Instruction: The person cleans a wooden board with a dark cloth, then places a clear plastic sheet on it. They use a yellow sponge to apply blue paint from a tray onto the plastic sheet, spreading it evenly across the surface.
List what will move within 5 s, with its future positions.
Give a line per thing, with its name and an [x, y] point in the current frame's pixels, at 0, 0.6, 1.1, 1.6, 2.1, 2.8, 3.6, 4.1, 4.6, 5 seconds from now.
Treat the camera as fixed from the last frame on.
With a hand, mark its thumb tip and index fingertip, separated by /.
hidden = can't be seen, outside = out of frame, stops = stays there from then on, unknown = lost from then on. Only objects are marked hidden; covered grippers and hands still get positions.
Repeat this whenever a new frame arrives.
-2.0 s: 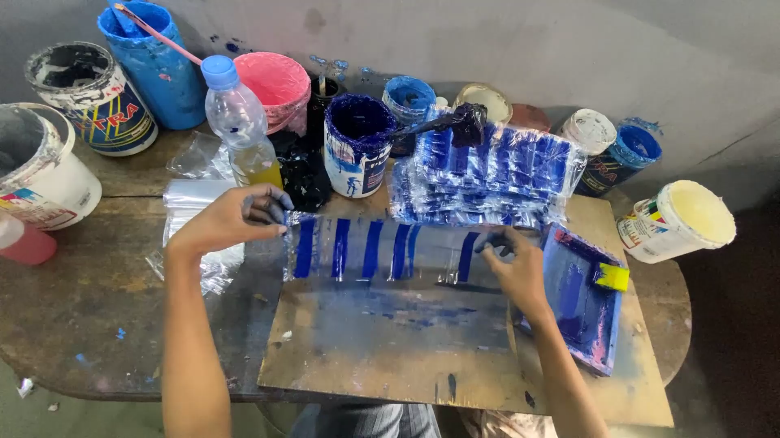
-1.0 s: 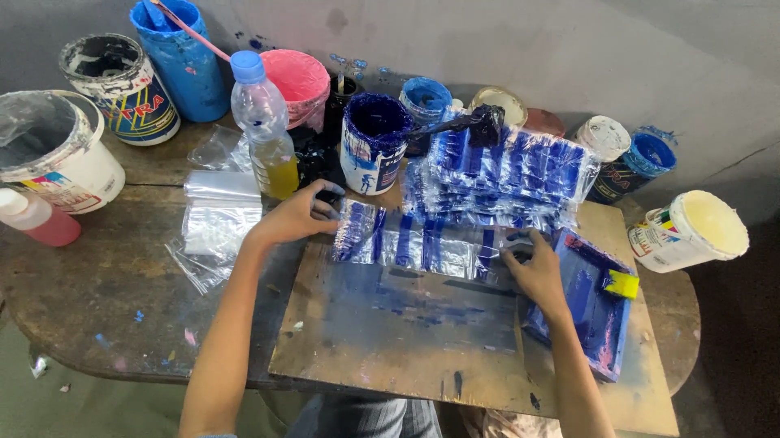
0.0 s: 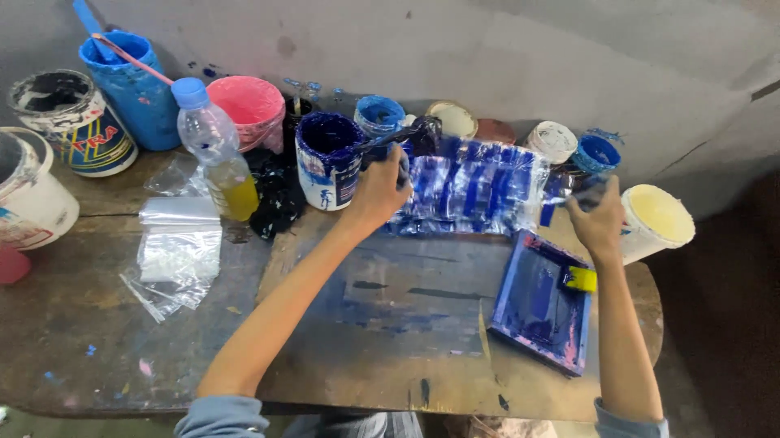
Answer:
blue-striped plastic sheet: [480, 185] [479, 166] [471, 168] stops
blue tray with yellow sponge: [544, 302] [544, 302] [545, 295] [569, 276] [569, 254] stops
dark patterned cloth: [275, 195] [275, 195] [275, 195] [277, 180] [278, 184] [346, 273] [435, 293] [342, 318] [313, 330] [461, 314]
left hand: [406, 184]/[403, 165] [399, 154]/[400, 150] [354, 220]/[363, 204] [290, 208]/[277, 179] [291, 202]/[289, 194] [389, 302]/[386, 276] [353, 269]/[348, 256] [305, 207]/[305, 233] [280, 195]/[298, 202] [285, 198]/[283, 193]
right hand: [562, 198]/[590, 183] [560, 176]/[573, 165] [516, 344]/[522, 317] [558, 330]/[551, 314] [542, 298]/[545, 272] [385, 282]/[391, 271] [482, 257]/[476, 241] [346, 351]/[313, 328] [291, 352]/[268, 318] [476, 301]/[466, 282]

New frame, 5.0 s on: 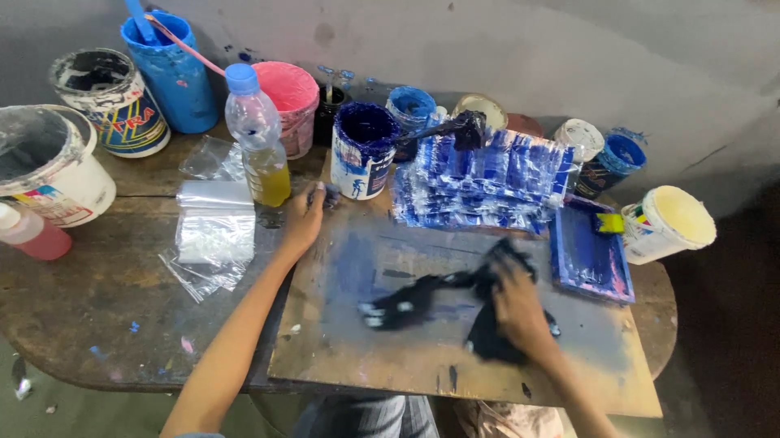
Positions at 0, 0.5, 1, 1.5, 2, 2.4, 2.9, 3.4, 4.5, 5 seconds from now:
dark patterned cloth: [487, 302] [377, 296] [435, 336] [603, 348] [532, 289] [417, 269] [380, 350] [428, 280] [402, 276] [409, 268]
left hand: [320, 182]/[315, 178] [314, 181]/[311, 178] [327, 186]/[324, 181] [330, 187]/[333, 202] [325, 189]/[317, 180] [325, 185]/[321, 180] [333, 188]/[337, 197] [353, 205]/[351, 204] [410, 263]/[398, 257] [384, 240]/[424, 250]
right hand: [502, 290]/[492, 271] [341, 319]/[345, 260] [423, 362]/[397, 325] [599, 346]/[601, 315] [521, 276]/[534, 243] [396, 277]/[386, 236] [377, 390]/[340, 366] [416, 274]/[397, 242] [413, 258]/[406, 262] [419, 262]/[406, 225]

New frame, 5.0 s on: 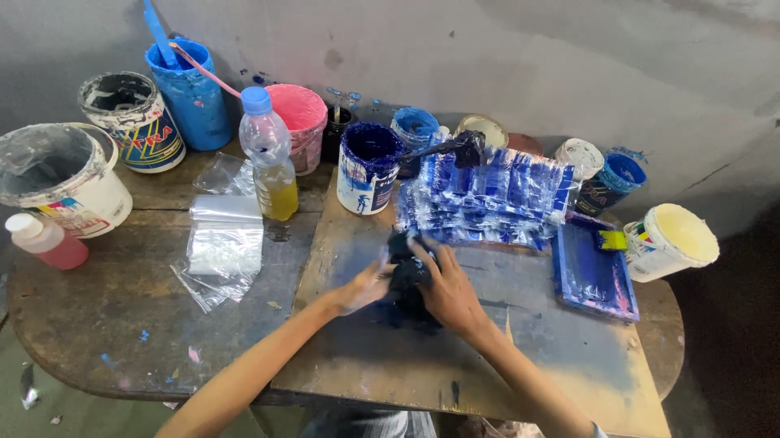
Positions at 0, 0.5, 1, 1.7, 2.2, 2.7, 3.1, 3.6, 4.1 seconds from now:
dark patterned cloth: [411, 282] [422, 300] [425, 267] [395, 288] [395, 293] [406, 296] [389, 292] stops
left hand: [387, 254]/[426, 266] [422, 320]/[415, 289] [351, 217]/[419, 238] [360, 233]/[395, 237] [370, 240]/[409, 243] [419, 293]/[432, 262] [330, 220]/[409, 233] [318, 222]/[385, 217] [286, 208]/[345, 187]
right hand: [421, 277]/[408, 240] [430, 250]/[421, 276] [455, 250]/[448, 230] [429, 217]/[410, 236] [414, 234]/[395, 252] [450, 229]/[420, 250] [389, 263]/[380, 240] [372, 285]/[357, 281] [391, 272]/[387, 257]

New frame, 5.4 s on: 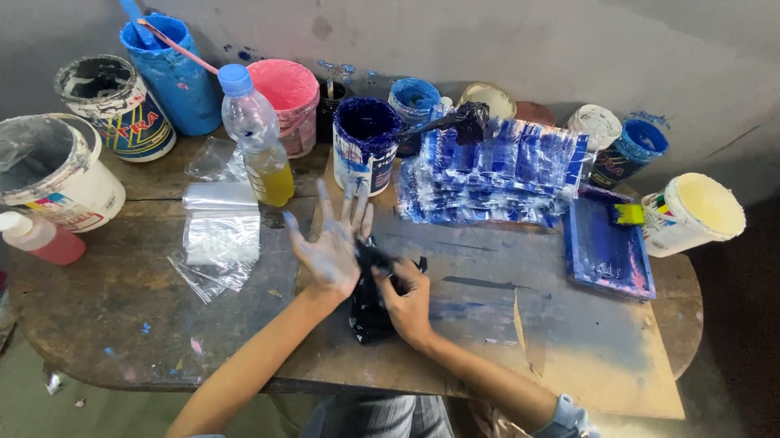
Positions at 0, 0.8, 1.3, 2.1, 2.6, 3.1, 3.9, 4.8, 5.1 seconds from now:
dark patterned cloth: [378, 292] [387, 278] [381, 265] [373, 263] [374, 263] [363, 263] [375, 259] [376, 282] [377, 287]
left hand: [283, 216]/[319, 179] [402, 230]/[404, 228] [363, 215]/[375, 209] [329, 200]/[348, 204] [345, 216]/[372, 205] [325, 214]/[359, 203] [349, 213]/[381, 204] [378, 255]/[404, 239] [369, 323]/[399, 276]
right hand: [376, 265]/[372, 269] [420, 228]/[416, 232] [422, 235]/[381, 211] [386, 280]/[378, 257] [401, 259]/[387, 267] [395, 313]/[397, 322] [402, 267]/[387, 282] [429, 257]/[413, 263] [442, 241]/[425, 258]

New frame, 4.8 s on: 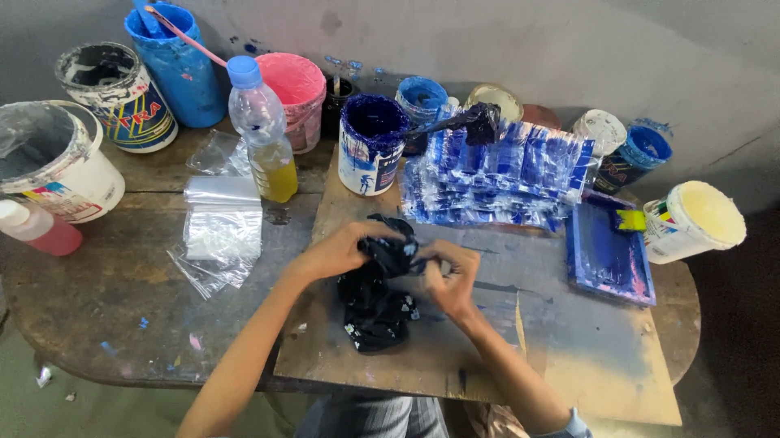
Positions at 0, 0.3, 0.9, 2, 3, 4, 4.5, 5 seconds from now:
dark patterned cloth: [378, 282] [379, 287] [321, 189] [317, 172] stops
clear plastic sheet: hidden hidden hidden hidden [216, 206] [199, 183] [214, 195] [215, 206]
left hand: [381, 255]/[408, 239] [370, 323]/[401, 277] [316, 199]/[331, 173] [339, 192]/[325, 179] [186, 178]/[169, 183] [168, 199]/[165, 149] [186, 195]/[178, 163] [194, 194]/[174, 166]
right hand: [432, 258]/[416, 264] [446, 242]/[428, 259] [426, 248]/[411, 267] [414, 255]/[403, 274] [410, 256]/[399, 273] [351, 282]/[334, 278] [243, 243]/[225, 220] [246, 231]/[239, 217]

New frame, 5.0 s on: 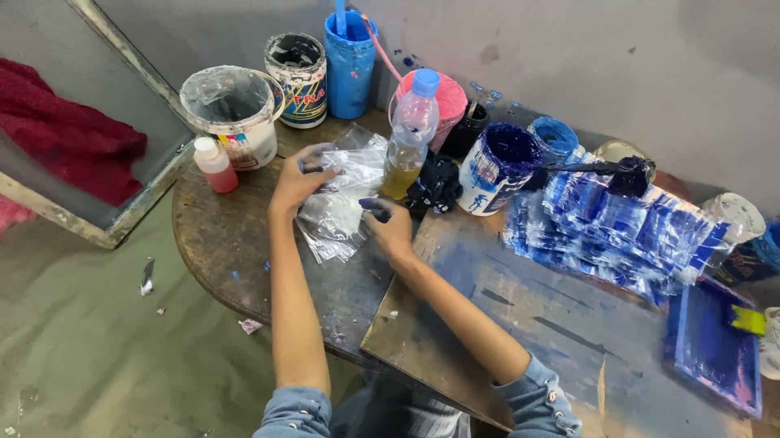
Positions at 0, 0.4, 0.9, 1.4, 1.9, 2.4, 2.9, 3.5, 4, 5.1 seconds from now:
clear plastic sheet: [347, 186] [354, 190] [356, 193] [443, 206] [454, 251] [455, 254] [462, 273] [491, 288] [512, 294] [507, 290]
left hand: [340, 172]/[329, 145] [332, 164]/[322, 143] [321, 156]/[311, 142] [332, 166]/[322, 152] [348, 169]/[337, 164] [357, 198]/[344, 191] [350, 205]/[346, 198] [344, 150]/[333, 145] [442, 239]/[444, 223] [411, 223]/[404, 220]
right hand: [364, 215]/[361, 201] [389, 207]/[386, 186] [400, 204]/[394, 201] [513, 221]/[504, 213] [550, 261]/[542, 255] [550, 258]/[541, 253] [565, 269]/[561, 262] [624, 310]/[613, 302] [605, 318]/[624, 308] [589, 316]/[616, 313]

